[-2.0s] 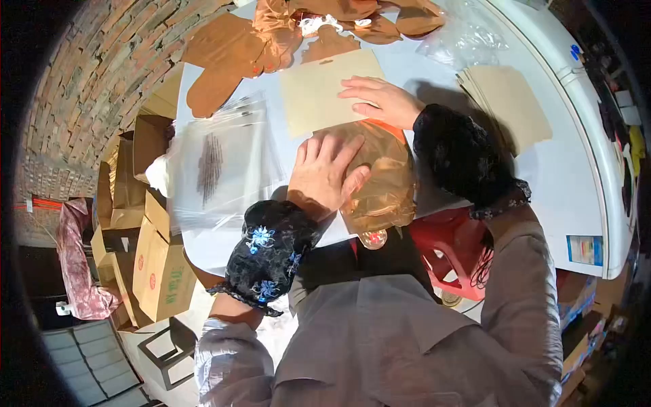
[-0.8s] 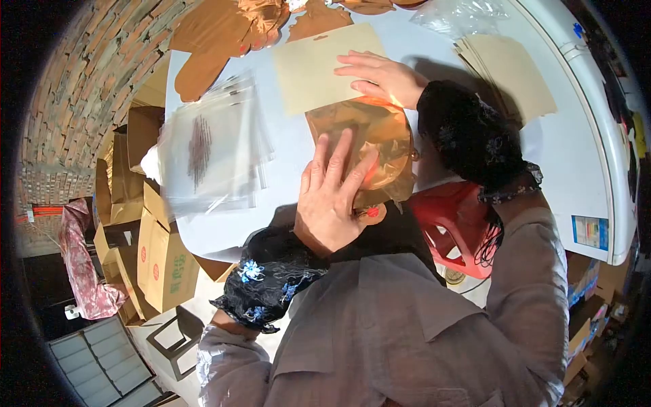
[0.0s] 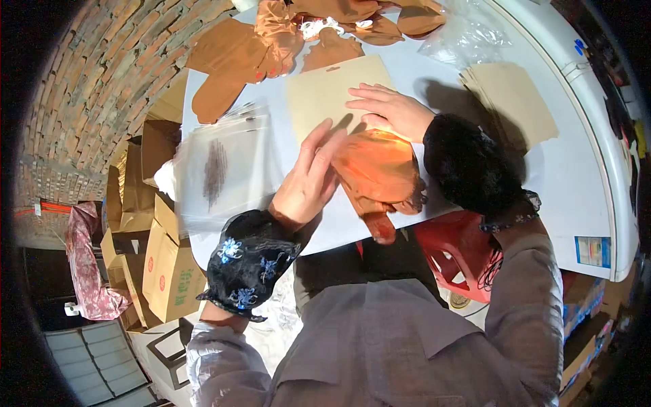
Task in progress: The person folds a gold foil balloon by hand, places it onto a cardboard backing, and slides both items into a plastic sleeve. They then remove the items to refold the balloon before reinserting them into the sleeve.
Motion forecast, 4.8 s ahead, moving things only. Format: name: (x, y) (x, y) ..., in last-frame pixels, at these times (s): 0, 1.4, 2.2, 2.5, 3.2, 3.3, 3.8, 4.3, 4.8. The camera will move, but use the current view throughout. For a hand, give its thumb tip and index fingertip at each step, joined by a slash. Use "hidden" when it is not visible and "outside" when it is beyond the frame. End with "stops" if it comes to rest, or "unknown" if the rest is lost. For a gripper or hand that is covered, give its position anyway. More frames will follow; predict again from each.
gold foil balloon: (376, 165) (358, 103) (355, 94) (373, 175) (377, 171) (377, 172) (378, 172) (361, 108) (358, 100)
left hand: (330, 172)/(347, 134) (326, 115)/(330, 125) (331, 130)/(338, 129) (332, 182)/(342, 163) (332, 189)/(350, 163) (332, 186)/(350, 161) (336, 178)/(346, 157) (329, 130)/(326, 133) (328, 123)/(327, 135)
right hand: (366, 119)/(350, 105) (384, 122)/(371, 103) (367, 119)/(353, 101) (373, 114)/(352, 103) (369, 123)/(350, 105) (370, 124)/(351, 106) unknown

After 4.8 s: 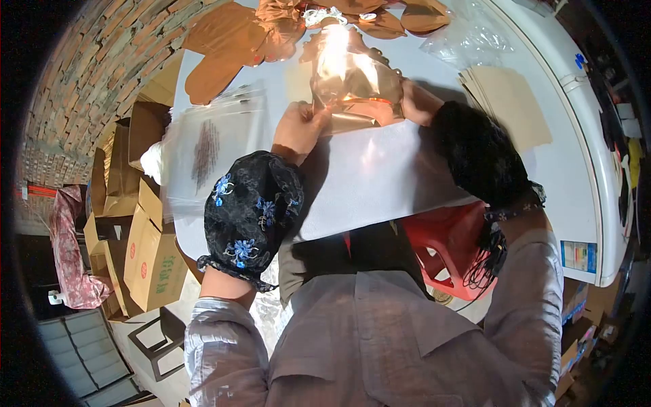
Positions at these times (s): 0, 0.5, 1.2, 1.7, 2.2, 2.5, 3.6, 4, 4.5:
gold foil balloon: (356, 90) (370, 163) (375, 163) (358, 102) (358, 100) (371, 171) (356, 102) (355, 101) (348, 103)
left hand: (325, 110)/(323, 122) (324, 168)/(339, 150) (325, 159)/(336, 145) (326, 122)/(319, 124) (326, 127)/(321, 129) (329, 172)/(333, 149) (322, 106)/(313, 113) stops
right hand: (393, 98)/(381, 88) (377, 103)/(360, 88) (379, 108)/(363, 93) (386, 107)/(378, 85) (392, 101)/(379, 85) (379, 110)/(364, 95) (392, 107)/(396, 102) (394, 93)/(384, 84) (378, 173)/(363, 130)

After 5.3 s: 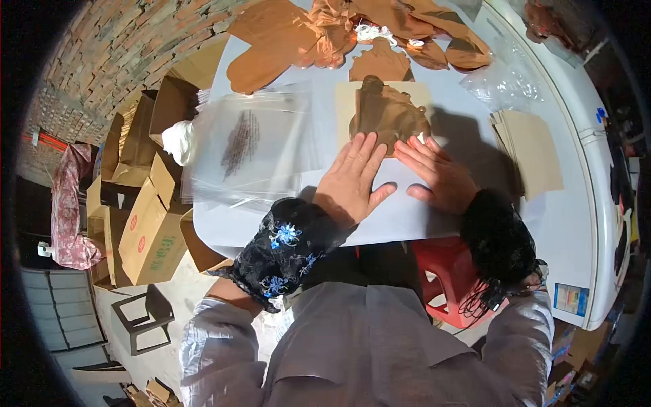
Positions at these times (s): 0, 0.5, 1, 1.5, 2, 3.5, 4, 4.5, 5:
gold foil balloon: (387, 119) (390, 118) (389, 111) (391, 111) (390, 110) (383, 69) (383, 69) (383, 69) (390, 71)
beige cardboard backing card: (346, 114) (346, 114) (346, 114) (346, 114) (345, 92) (382, 120) (382, 117) (378, 145) (378, 145)
left hand: (392, 188)/(381, 145) (392, 188)/(383, 144) (415, 182)/(403, 135) (413, 181)/(402, 136) (412, 181)/(400, 134) (408, 179)/(397, 148) (393, 204)/(378, 165) (343, 128)/(337, 138) (372, 76)/(364, 79)
right hand: (414, 190)/(401, 152) (421, 190)/(424, 144) (427, 188)/(428, 144) (430, 104)/(432, 78) (425, 85)/(423, 81) (387, 134)/(386, 113) (382, 137)/(383, 110) (370, 154)/(374, 116) (369, 153)/(374, 112)

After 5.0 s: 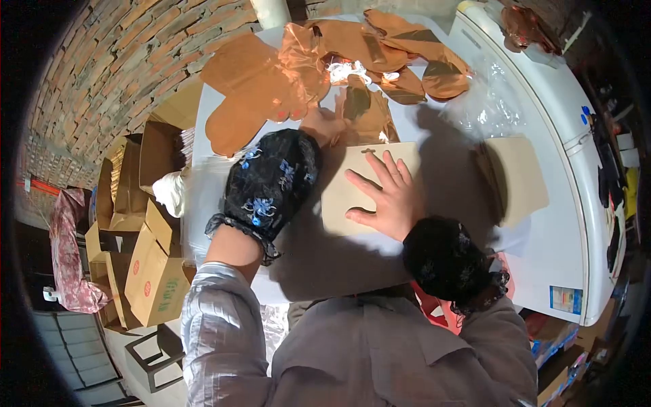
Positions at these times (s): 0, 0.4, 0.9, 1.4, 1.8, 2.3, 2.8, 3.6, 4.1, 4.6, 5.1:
gold foil balloon: (366, 118) (369, 112) (379, 174) (373, 174) (372, 170) (365, 169) (374, 171) (372, 176) (376, 178) stops
beige cardboard backing card: (370, 188) (370, 188) (370, 188) (370, 188) (370, 188) (370, 188) (370, 188) (370, 188) (397, 209) (404, 207) (404, 220)
left hand: (348, 126)/(341, 127) (345, 129)/(346, 120) (348, 186)/(370, 175) (355, 199)/(371, 176) (355, 199)/(367, 182) (358, 211)/(371, 186) (375, 178)/(372, 147) (367, 183)/(360, 151) stops
right hand: (352, 214)/(352, 174) (353, 214)/(351, 172) (355, 215)/(363, 183) (362, 214)/(365, 184) (363, 216)/(366, 191) (378, 181)/(384, 151) (383, 183)/(387, 151) (381, 180)/(389, 146) (406, 211)/(418, 175) (414, 252)/(432, 215) (445, 276)/(442, 257)

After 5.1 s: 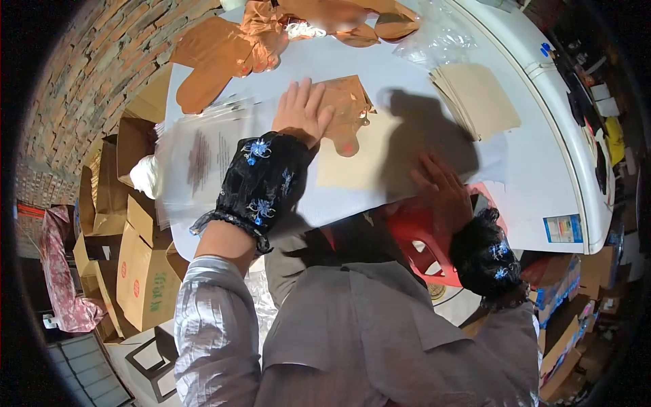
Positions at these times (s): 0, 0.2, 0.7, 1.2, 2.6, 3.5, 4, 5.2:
beige cardboard backing card: (374, 153) (379, 154) (463, 103) stops
right hand: (426, 193)/(417, 170) (431, 195)/(423, 175) (553, 119)/(551, 99) (463, 134)/(456, 109) (341, 122)/(350, 115) (365, 131)/(363, 117) (378, 100)/(375, 100) (359, 135)/(357, 133)

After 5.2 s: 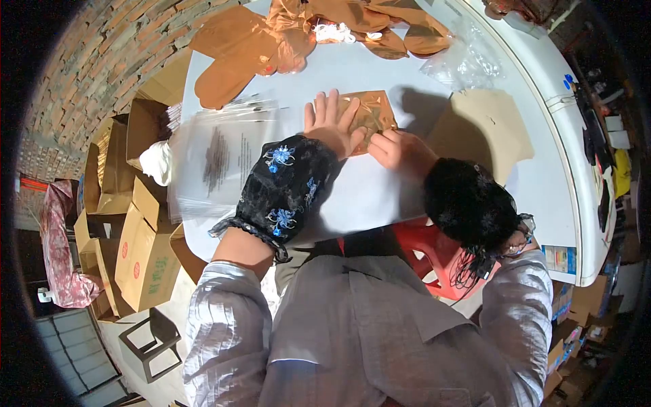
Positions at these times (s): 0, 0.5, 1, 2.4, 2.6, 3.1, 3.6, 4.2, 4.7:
right hand: (381, 154)/(380, 152) (366, 165)/(367, 138) (361, 152)/(378, 113) (378, 92)/(381, 85) (386, 89)/(390, 82) (374, 119)/(375, 93) (386, 155)/(378, 148) (380, 155)/(378, 152) (376, 148)/(378, 144)

